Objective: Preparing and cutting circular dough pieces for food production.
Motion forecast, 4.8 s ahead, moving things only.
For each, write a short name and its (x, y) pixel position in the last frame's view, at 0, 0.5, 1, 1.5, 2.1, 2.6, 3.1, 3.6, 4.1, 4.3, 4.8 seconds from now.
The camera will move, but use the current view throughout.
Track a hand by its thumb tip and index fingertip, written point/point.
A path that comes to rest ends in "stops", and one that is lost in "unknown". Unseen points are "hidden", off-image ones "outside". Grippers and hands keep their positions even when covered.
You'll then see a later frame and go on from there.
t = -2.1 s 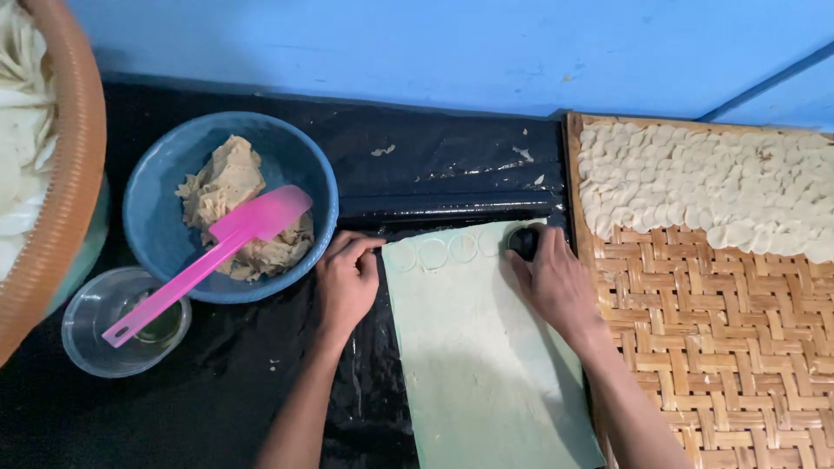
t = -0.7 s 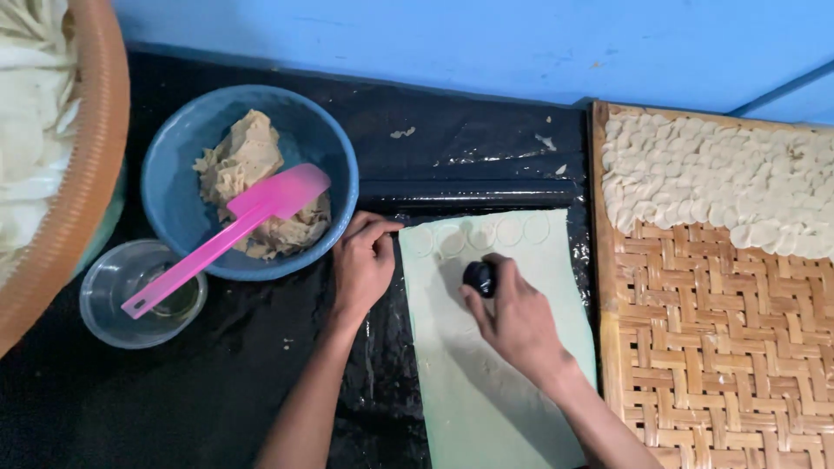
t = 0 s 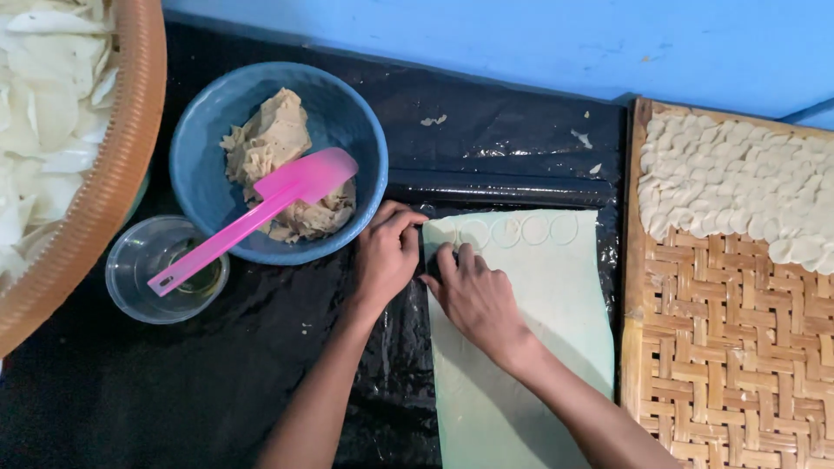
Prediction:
small black round dough cutter: (439, 266) (470, 260) (476, 267) (473, 262) (518, 265) (504, 260) (501, 262) (549, 272) (536, 261) stops
right hand: (424, 280)/(450, 257) (456, 270)/(481, 244) (464, 282)/(485, 250) (458, 275)/(483, 249) (502, 275)/(533, 249) (487, 261)/(521, 257) (485, 273)/(513, 256) (533, 281)/(562, 255) (517, 261)/(550, 261) (518, 274)/(544, 258) (521, 267)/(547, 253)

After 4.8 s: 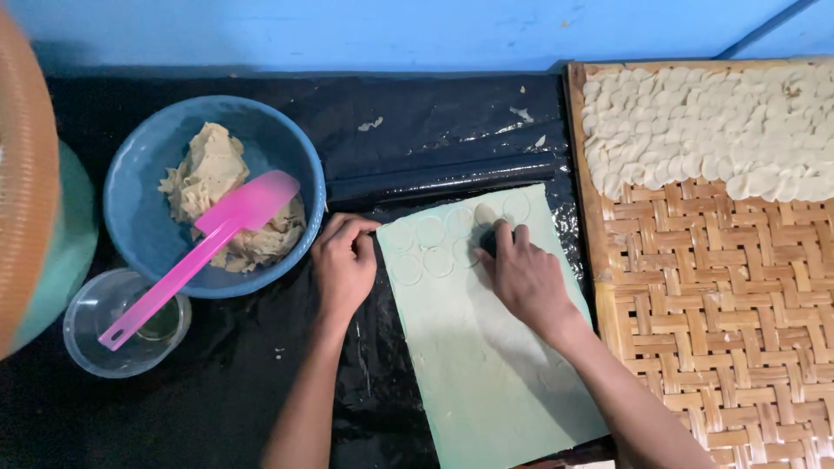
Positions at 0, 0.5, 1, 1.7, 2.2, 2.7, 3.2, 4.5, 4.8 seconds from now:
small black round dough cutter: (491, 242) (529, 238) (522, 235) (523, 259) (409, 299) (411, 299) (418, 295) (489, 256) (556, 214)
left hand: (361, 233)/(373, 227) (362, 234)/(375, 228) (362, 234)/(377, 227) (362, 232)/(373, 227) (360, 233)/(370, 229) (362, 232)/(370, 227) (360, 232)/(370, 226) (362, 232)/(372, 226) (356, 253)/(356, 235)
right hand: (481, 253)/(505, 234) (516, 248)/(538, 221) (509, 242)/(532, 225) (513, 262)/(524, 239) (399, 322)/(413, 279) (396, 319)/(416, 286) (404, 311)/(429, 283) (470, 269)/(495, 241) (548, 210)/(567, 201)

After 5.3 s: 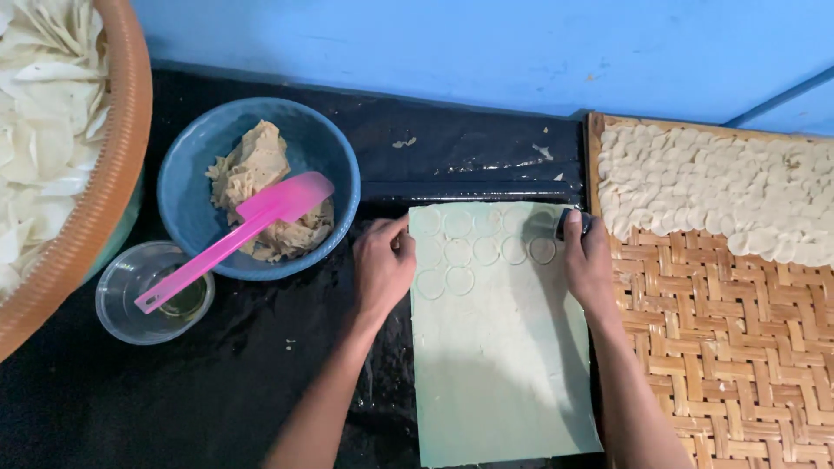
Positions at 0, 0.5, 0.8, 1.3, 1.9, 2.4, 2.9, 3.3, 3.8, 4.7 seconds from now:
small black round dough cutter: (573, 224) (496, 274) (487, 267) (482, 262) (522, 267) (513, 264) (527, 267) (550, 273) (541, 270) (576, 226)
left hand: (405, 235)/(412, 216) (401, 223)/(402, 208) (401, 224)/(404, 209) (400, 223)/(397, 205) (405, 211)/(389, 219) (391, 209)/(392, 220) (393, 214)/(390, 218) (392, 216)/(392, 222) (389, 216)/(393, 223) (414, 230)/(412, 210)
right hand: (575, 214)/(576, 227) (483, 283)/(508, 259) (472, 279)/(495, 255) (467, 269)/(497, 257) (510, 277)/(535, 254) (503, 265)/(534, 258) (513, 273)/(534, 259) (536, 282)/(566, 264) (528, 272)/(556, 265) (573, 217)/(583, 218)

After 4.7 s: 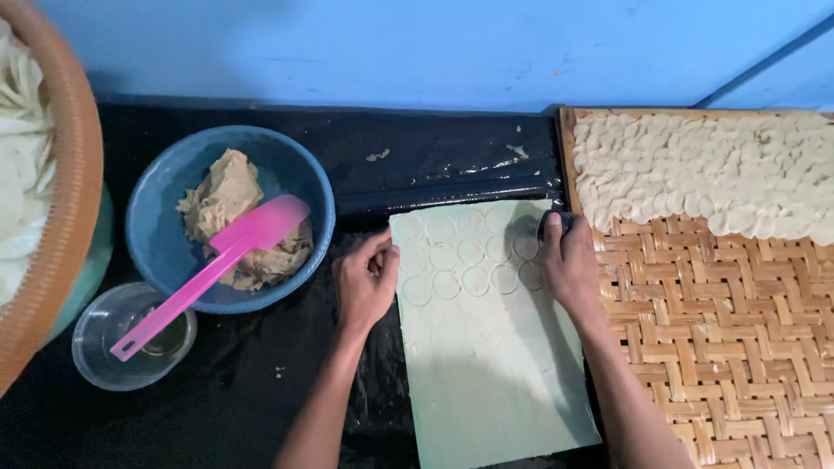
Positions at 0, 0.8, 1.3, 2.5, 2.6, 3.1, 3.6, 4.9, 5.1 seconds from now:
small black round dough cutter: (556, 225) (419, 310) (410, 307) (441, 302) (439, 300) (446, 299) (490, 308) (493, 293) (503, 300)
pale green plastic-covered dough sheet: (490, 331) (478, 313) stops
left hand: (393, 246)/(389, 227) (383, 232)/(373, 211) (386, 232)/(374, 214) (387, 235)/(374, 215) (387, 235)/(374, 215) (386, 235)/(375, 215) (358, 229)/(375, 260) (368, 235)/(369, 219) (374, 232)/(373, 219)
right hand: (553, 216)/(563, 216) (405, 324)/(428, 286) (398, 318)/(426, 291) (424, 313)/(456, 301) (428, 306)/(459, 295) (431, 313)/(456, 295) (475, 314)/(500, 294) (478, 304)/(498, 279) (490, 308)/(513, 282)

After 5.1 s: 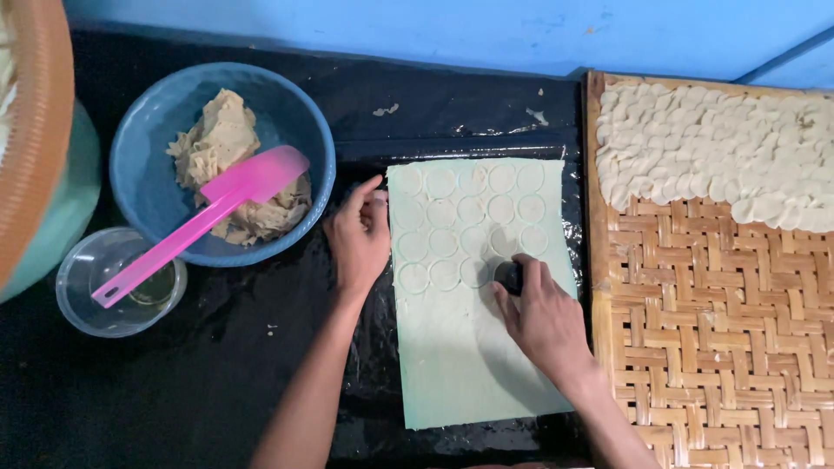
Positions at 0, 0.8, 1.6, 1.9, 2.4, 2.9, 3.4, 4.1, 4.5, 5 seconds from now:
small black round dough cutter: (509, 276) (499, 269) (534, 278) (540, 275) (533, 263) (572, 270) (543, 408) (424, 280) (415, 275) (428, 271)
pale green plastic-covered dough sheet: (481, 289) (481, 289) (481, 289) (481, 289) (481, 289) (481, 289) (484, 271) (484, 256) stops
left hand: (381, 195)/(381, 181) (382, 197)/(381, 182) (385, 192)/(381, 186) (386, 195)/(381, 189) (387, 195)/(383, 186) (389, 194)/(385, 185) (396, 191)/(385, 177) (386, 179)/(380, 171) stops
right hand: (496, 284)/(522, 259) (485, 282)/(507, 261) (521, 283)/(547, 267) (528, 286)/(549, 259) (522, 264)/(554, 262) (558, 275)/(583, 259) (533, 413)/(543, 394) (411, 297)/(435, 265) (397, 285)/(431, 264) (416, 280)/(439, 260)

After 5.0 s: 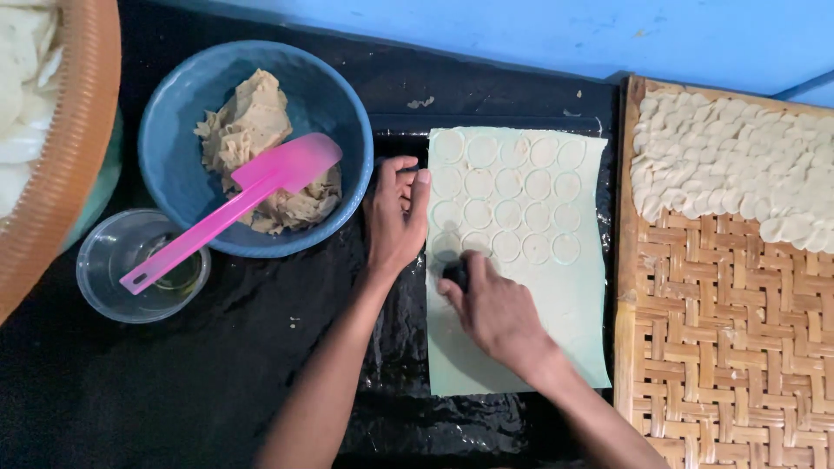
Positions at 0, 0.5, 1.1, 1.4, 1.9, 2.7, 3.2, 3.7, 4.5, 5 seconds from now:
small black round dough cutter: (456, 275) (477, 282) (472, 279) (479, 279) (507, 284) (541, 273) (543, 286) (540, 284) (575, 295) (569, 288)
right hand: (444, 284)/(468, 264) (462, 295)/(490, 266) (453, 293)/(482, 266) (469, 288)/(495, 268) (493, 296)/(517, 270) (529, 281)/(552, 256) (525, 295)/(556, 275) (523, 290)/(556, 277) (558, 304)/(588, 282) (554, 289)/(588, 284)

